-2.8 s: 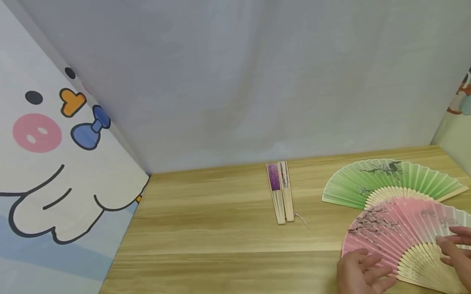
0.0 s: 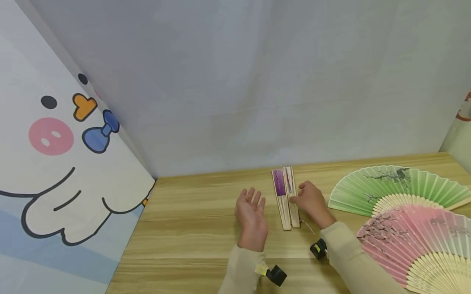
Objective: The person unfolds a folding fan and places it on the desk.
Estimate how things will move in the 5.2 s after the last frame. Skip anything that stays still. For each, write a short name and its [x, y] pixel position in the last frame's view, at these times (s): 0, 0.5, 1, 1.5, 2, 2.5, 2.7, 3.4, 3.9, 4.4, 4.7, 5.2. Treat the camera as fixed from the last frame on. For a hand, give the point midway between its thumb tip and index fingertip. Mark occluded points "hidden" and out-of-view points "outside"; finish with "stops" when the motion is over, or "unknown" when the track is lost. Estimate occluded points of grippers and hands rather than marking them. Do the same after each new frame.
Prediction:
right hand: [289, 191] [287, 198] [287, 200] [293, 194] [290, 195] [287, 199] [287, 198] [290, 194] [292, 194] [294, 194] [296, 194] [298, 194]

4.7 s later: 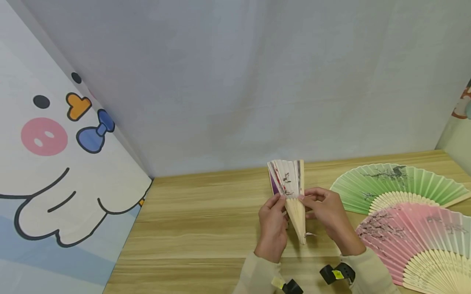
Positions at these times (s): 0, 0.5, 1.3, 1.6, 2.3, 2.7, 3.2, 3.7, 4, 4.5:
white folding fan with red blossoms: [291, 196] [292, 195] [292, 193] [292, 191] [295, 187] [295, 185] [296, 183] [297, 181] [296, 178] [294, 175]
left hand: [278, 190] [277, 189] [273, 191] [272, 191] [268, 190] [267, 191] [264, 193] [262, 192] [260, 191] [256, 191]
right hand: [293, 193] [295, 192] [300, 192] [302, 191] [308, 188] [311, 187] [316, 185] [320, 184] stops

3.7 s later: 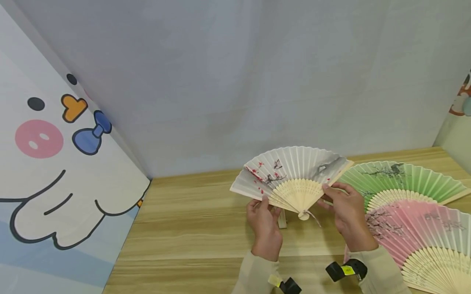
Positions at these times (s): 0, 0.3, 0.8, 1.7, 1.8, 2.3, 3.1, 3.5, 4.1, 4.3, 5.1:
white folding fan with red blossoms: [295, 180] [294, 177] [292, 174] [268, 174] [264, 174] [243, 179] [222, 188] [217, 197] stops
left hand: [260, 191] [258, 191] [254, 190] [231, 193] [227, 194] [209, 200] [190, 206] [187, 208] [187, 209] [185, 209] [192, 204]
right hand: [318, 183] [318, 183] [318, 183] [294, 185] [289, 185] [267, 188] [243, 192] [238, 198] [237, 202] [237, 203] [249, 200]

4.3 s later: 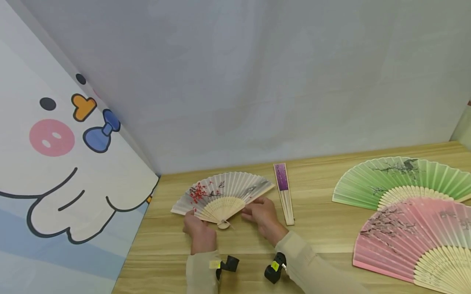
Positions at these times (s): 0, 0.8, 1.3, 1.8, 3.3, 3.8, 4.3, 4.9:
left hand: [192, 206] [199, 200] [215, 199] [229, 197] [253, 192] [263, 192] [268, 191] [274, 189]
right hand: [244, 200] [256, 197] [265, 189] [279, 182] [280, 189] [282, 195] [282, 192] [279, 190]

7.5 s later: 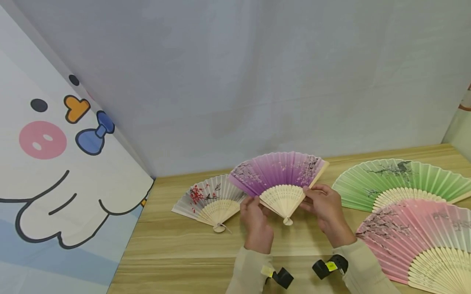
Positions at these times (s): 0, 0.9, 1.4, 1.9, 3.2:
purple folding fan: [282, 185] [283, 181] [281, 179] [277, 179] [248, 195]
left hand: [253, 192] [250, 192] [247, 193] [240, 195] [210, 215]
right hand: [298, 186] [303, 184] [304, 186] [302, 188] [274, 203]

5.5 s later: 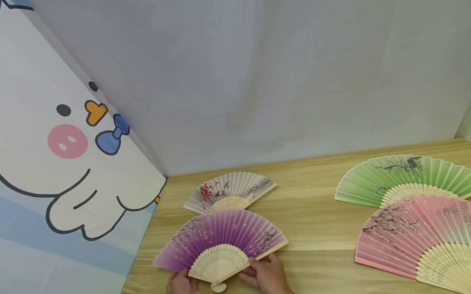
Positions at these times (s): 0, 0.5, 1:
right hand: [248, 249] [248, 256] [255, 258]

